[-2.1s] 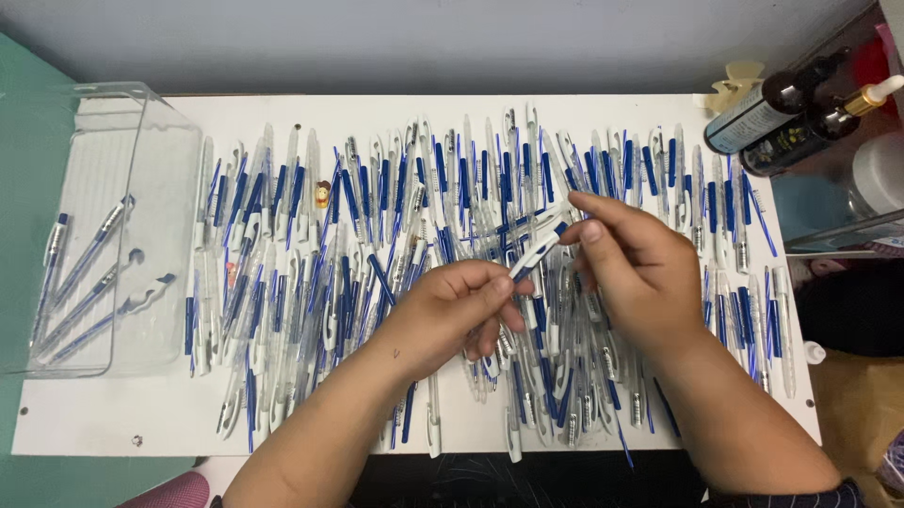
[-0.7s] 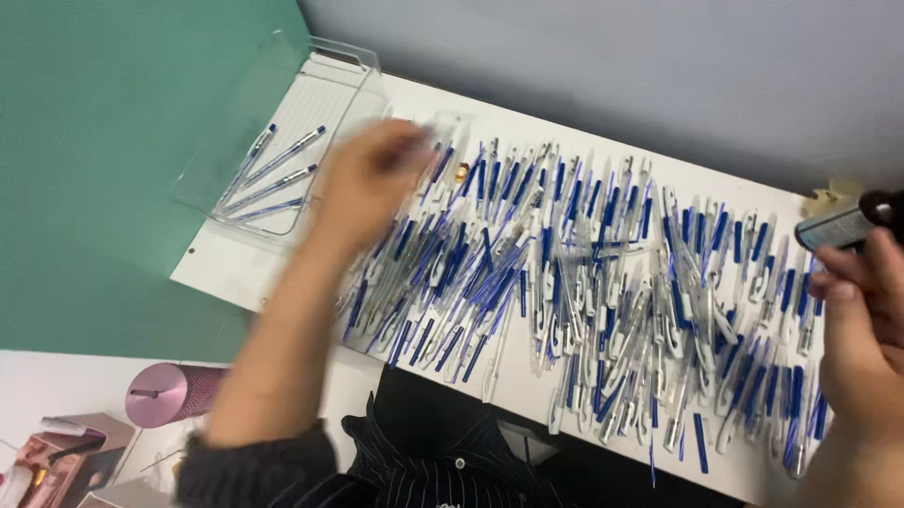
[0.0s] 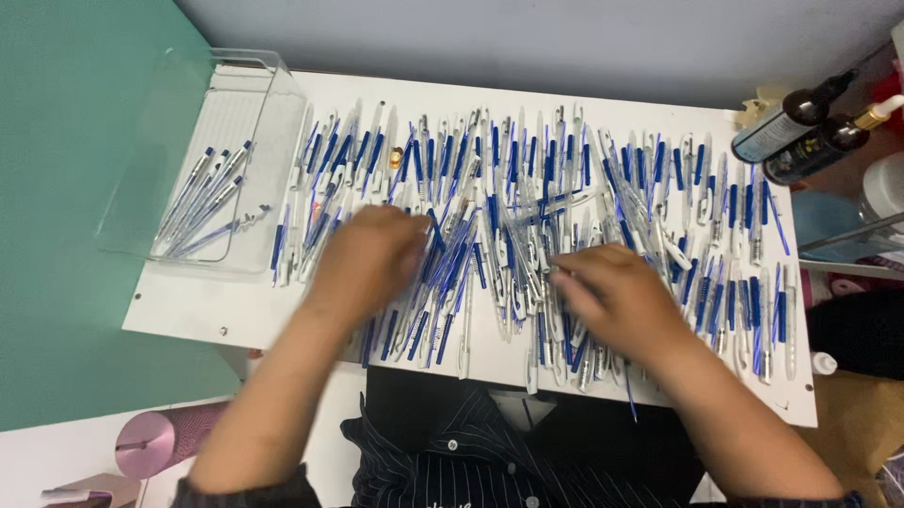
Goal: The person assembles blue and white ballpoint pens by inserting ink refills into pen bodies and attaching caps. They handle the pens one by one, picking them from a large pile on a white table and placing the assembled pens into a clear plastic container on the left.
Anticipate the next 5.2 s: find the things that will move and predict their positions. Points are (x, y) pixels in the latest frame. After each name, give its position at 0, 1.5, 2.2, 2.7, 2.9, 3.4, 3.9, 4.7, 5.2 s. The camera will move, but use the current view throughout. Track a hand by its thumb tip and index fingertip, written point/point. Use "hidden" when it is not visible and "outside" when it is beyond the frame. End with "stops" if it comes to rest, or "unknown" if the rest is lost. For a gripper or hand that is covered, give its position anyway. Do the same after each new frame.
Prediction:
clear pen body with white clip: hidden (427, 266) (453, 251) (475, 255) (459, 252) (465, 254) (468, 263) (495, 263) (491, 263)
small metal pen spring: hidden hidden (496, 221) (499, 235) (495, 246) (499, 255) (512, 266) (534, 243) (518, 246)
left hand: (415, 249)/(430, 226) (430, 275)/(434, 242) (446, 256)/(470, 235) (465, 261)/(493, 246) (490, 263)/(487, 241) (501, 266)/(495, 250) (508, 275)/(503, 262) (518, 268)/(521, 247) (510, 270)/(519, 245)
right hand: (563, 280)/(548, 262) (497, 290)/(490, 277) (526, 227)/(504, 217) (535, 239)/(506, 229) (525, 251)/(492, 239) (520, 246)/(503, 242) (532, 251)/(520, 271) (548, 237)/(537, 227) (546, 243)/(519, 236)

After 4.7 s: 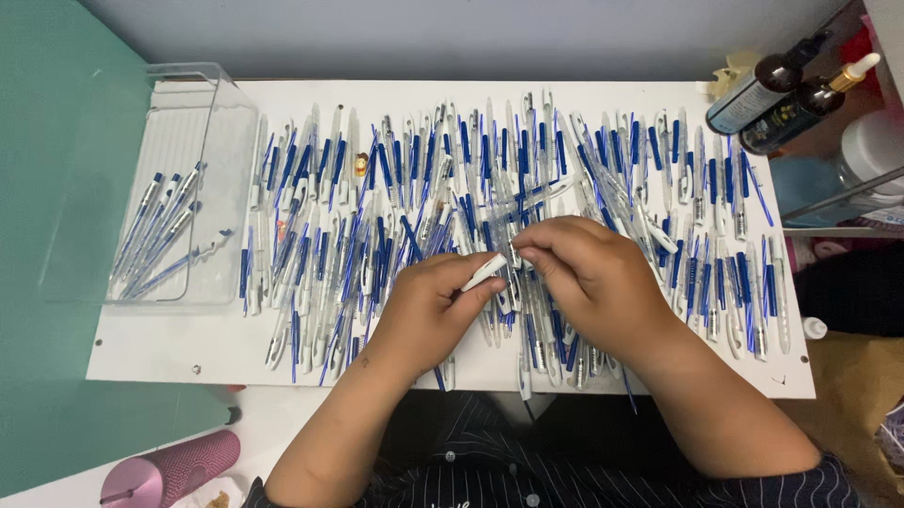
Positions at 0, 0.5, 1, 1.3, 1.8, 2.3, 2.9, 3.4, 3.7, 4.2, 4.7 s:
clear pen body with white clip: (476, 278) (471, 279) (436, 267) (373, 262) (344, 264) (337, 288) (389, 287) (484, 294) (480, 286) (454, 280) (353, 284)
thin blue ink refill: hidden hidden hidden hidden hidden hidden (500, 178) (563, 201) (534, 203) hidden hidden
left hand: (500, 281)/(502, 258) (492, 284)/(499, 257) (458, 268)/(467, 241) (383, 274)/(396, 237) (352, 279)/(360, 238) (338, 298)/(357, 261) (391, 302)/(411, 265) (488, 306)/(514, 273) (483, 298)/(511, 265) (456, 295)/(483, 254) (359, 300)/(380, 249)
right hand: (528, 246)/(515, 237) (527, 254)/(498, 250) (531, 229)/(490, 209) (514, 204)/(498, 188) (457, 220)/(451, 210) (463, 272)/(444, 268) (482, 214)/(481, 196) (516, 242)/(524, 210) (502, 253)/(502, 221) (497, 249)/(478, 233) (496, 270)/(487, 243)

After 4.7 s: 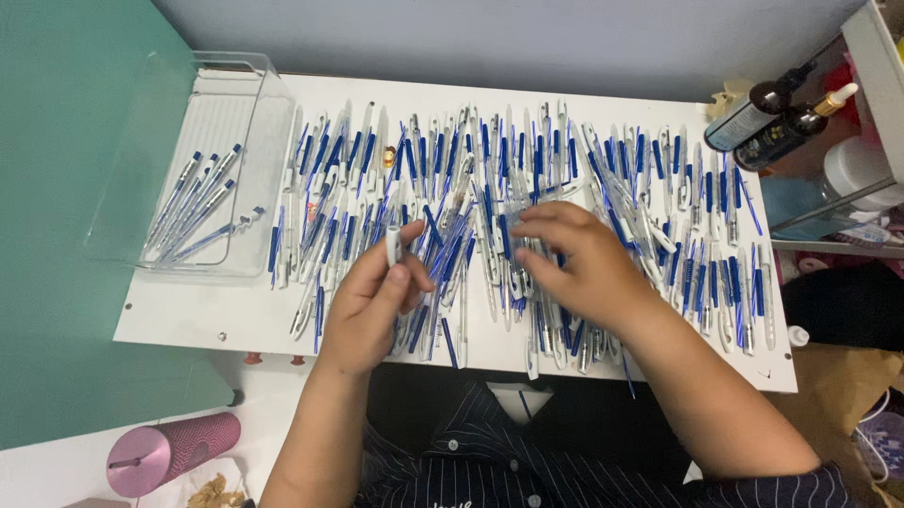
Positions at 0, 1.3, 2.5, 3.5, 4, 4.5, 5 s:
clear pen body with white clip: (394, 255) (357, 280) (396, 278) (420, 243) (502, 263) (516, 265) (520, 271)
short dark blue pen plunger: (449, 343) (449, 343) (449, 337) (478, 287) (557, 240) (583, 246) (578, 244)
left hand: (400, 269)/(419, 227) (357, 302)/(366, 254) (398, 299)/(394, 252) (415, 262)/(421, 222) (495, 281)/(515, 242) (504, 281)/(535, 248) (507, 286)/(538, 253)
right hand: (521, 253)/(513, 229) (514, 322)/(484, 305) (450, 371)/(462, 367) (498, 302)/(494, 294) (600, 252)/(589, 238) (627, 228)/(614, 219) (616, 225)/(599, 219)

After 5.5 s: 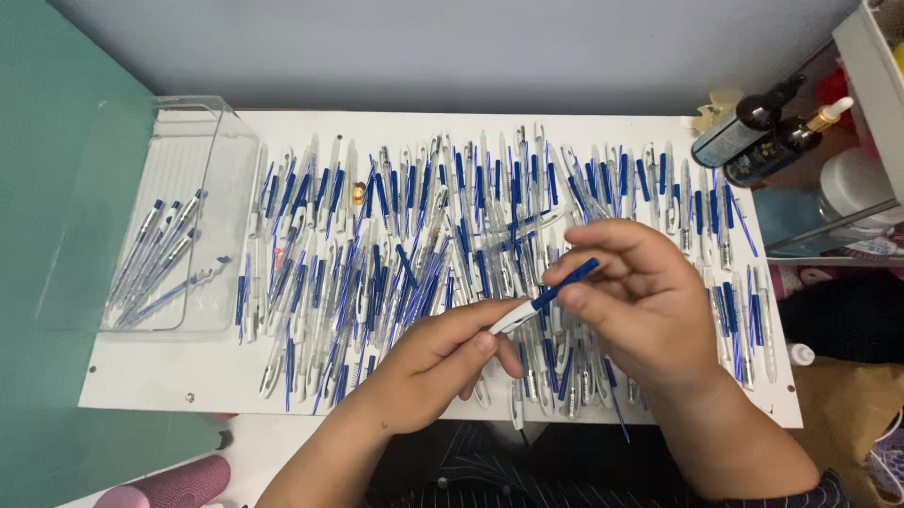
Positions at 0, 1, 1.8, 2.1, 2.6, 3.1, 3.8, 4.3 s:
clear pen body with white clip: (504, 323) (503, 318) (511, 321) (516, 328) (511, 294) (490, 285) (509, 324) (508, 329)
short dark blue pen plunger: (565, 284) (551, 300) (549, 290) (543, 299) (522, 259) hidden hidden hidden
left hand: (494, 344)/(527, 301) (487, 343)/(522, 300) (495, 347)/(532, 327) (504, 354)/(528, 324) (494, 328)/(519, 314) (478, 312)/(510, 292) (492, 336)/(539, 338) (492, 335)/(536, 338)
right hand: (562, 297)/(567, 239) (568, 293)/(561, 286) (546, 295)/(522, 282) (536, 302)/(512, 305) (521, 274)/(490, 245) (507, 291)/(484, 249) (538, 274)/(526, 278) (532, 292)/(508, 285)

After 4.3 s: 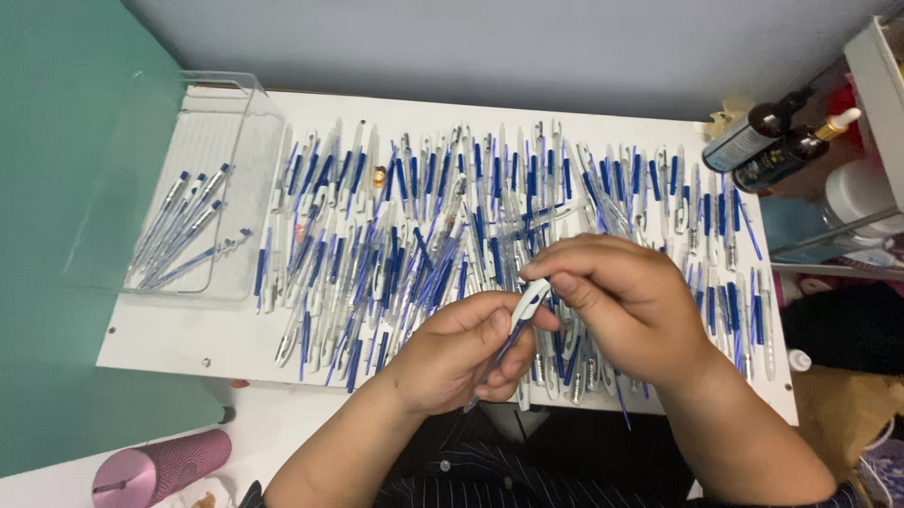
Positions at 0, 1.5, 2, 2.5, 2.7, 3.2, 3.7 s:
clear pen body with white clip: (517, 322) (159, 185) stops
clear pen body with white clip: hidden (450, 212) (446, 202) (393, 296) (367, 311) (409, 239) (466, 264)
left hand: (511, 318)/(553, 324) (443, 251)/(433, 263) (445, 219)/(431, 233) (386, 275)/(399, 251) (371, 290)/(387, 272) (360, 258)/(390, 257) (427, 272)/(433, 273)
right hand: (554, 276)/(531, 269) (754, 296)/(751, 281) (739, 295)/(739, 282) (456, 313)/(440, 307) (443, 301)/(431, 302) (467, 276)/(448, 271) (693, 234)/(702, 225)

